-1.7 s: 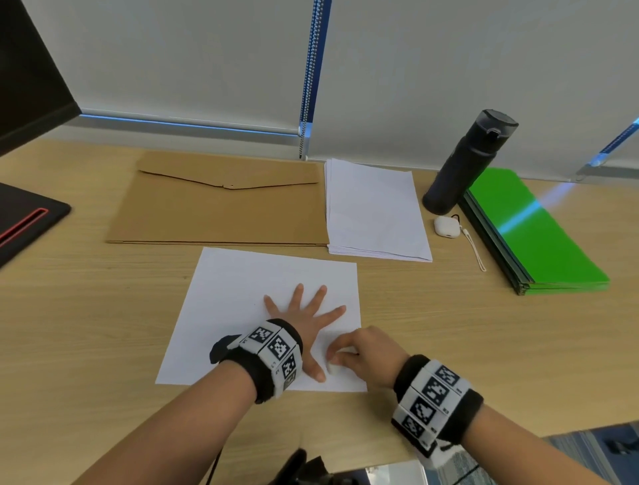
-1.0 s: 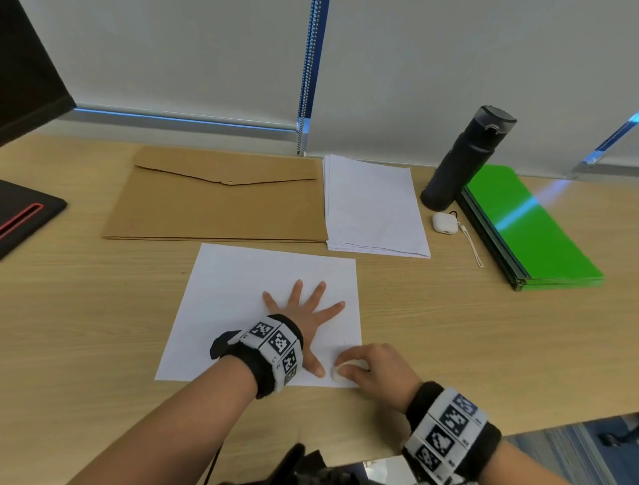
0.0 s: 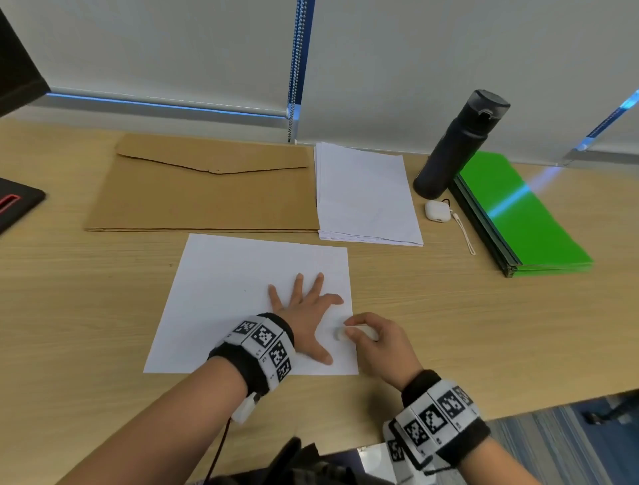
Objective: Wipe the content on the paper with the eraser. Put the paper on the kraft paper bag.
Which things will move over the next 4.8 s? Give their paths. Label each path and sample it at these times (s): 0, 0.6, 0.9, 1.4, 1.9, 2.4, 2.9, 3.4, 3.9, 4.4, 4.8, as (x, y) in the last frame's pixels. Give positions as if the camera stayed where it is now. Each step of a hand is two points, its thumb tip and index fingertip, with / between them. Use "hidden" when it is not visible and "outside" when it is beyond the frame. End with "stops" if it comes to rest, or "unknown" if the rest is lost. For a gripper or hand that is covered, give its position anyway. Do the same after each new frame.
white sheet of paper: (260, 300) (260, 300) (260, 300) (260, 300) (260, 300) (260, 300) (260, 300) (265, 299) (266, 285) (271, 182) (260, 207)
white eraser: (350, 333) (341, 337) (338, 334) (345, 361) (343, 348) (331, 332) (373, 289) (349, 254) (363, 247) (400, 214) (380, 227)
left hand: (329, 363)/(340, 301) (323, 377)/(337, 292) (322, 377)/(338, 293) (320, 379)/(338, 294) (320, 379)/(338, 294) (321, 378)/(339, 294) (305, 288)/(297, 248) (209, 275)/(174, 249) (208, 263)/(167, 235) (191, 201)/(185, 176) (189, 229)/(189, 214)
right hand: (346, 328)/(342, 326) (334, 332)/(327, 331) (333, 326)/(328, 325) (338, 357)/(333, 353) (336, 343)/(331, 340) (327, 327)/(320, 328) (377, 285)/(370, 295) (328, 254)/(338, 266) (354, 265)/(358, 262) (371, 211)/(375, 213) (357, 231)/(362, 237)

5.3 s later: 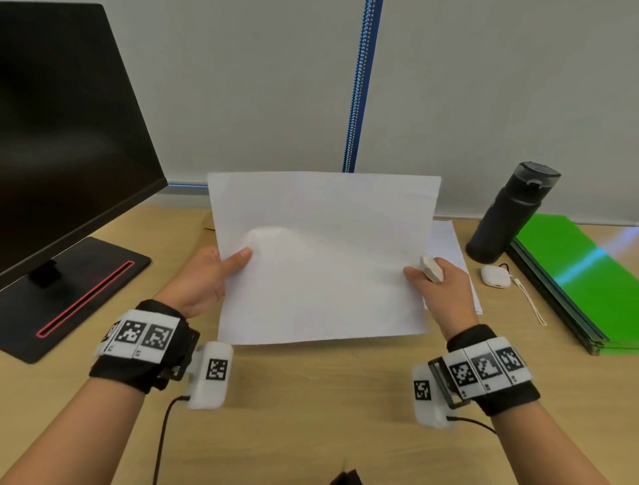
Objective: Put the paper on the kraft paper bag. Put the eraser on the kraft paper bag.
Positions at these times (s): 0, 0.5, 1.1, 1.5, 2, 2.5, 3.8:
white sheet of paper: (323, 258) (314, 270) (305, 300) (275, 258) (262, 260) (264, 258) (261, 255)
white eraser: (431, 269) (433, 284) (408, 321) (392, 338) (386, 331) (354, 276) (344, 272)
left hand: (248, 249)/(261, 245) (241, 264)/(251, 260) (236, 295)/(240, 280) (213, 254)/(213, 246) (205, 249)/(200, 243) (214, 246)/(210, 226) (315, 344)/(303, 353)
right hand: (406, 265)/(417, 278) (404, 282)/(412, 289) (391, 329)/(393, 332) (371, 339)/(385, 350) (370, 329)/(367, 341) (349, 282)/(353, 282) (321, 290)/(318, 278)

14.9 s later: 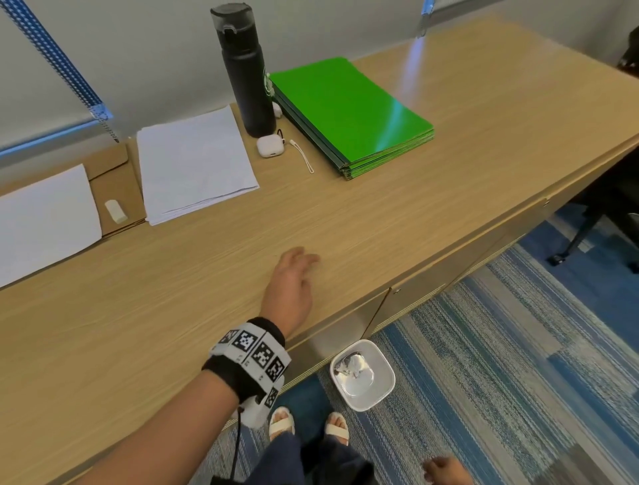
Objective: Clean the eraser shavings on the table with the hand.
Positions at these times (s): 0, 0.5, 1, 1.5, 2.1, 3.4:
left hand: (306, 277)/(316, 259) (291, 273)/(250, 255) (378, 331)/(396, 307) (308, 254)/(275, 236) (390, 327)/(402, 310) (377, 355)/(363, 301)
right hand: (421, 457)/(420, 472) (405, 465)/(406, 480) (408, 462)/(407, 478) (413, 473)/outside (414, 461)/(413, 476) (421, 471)/(417, 483)

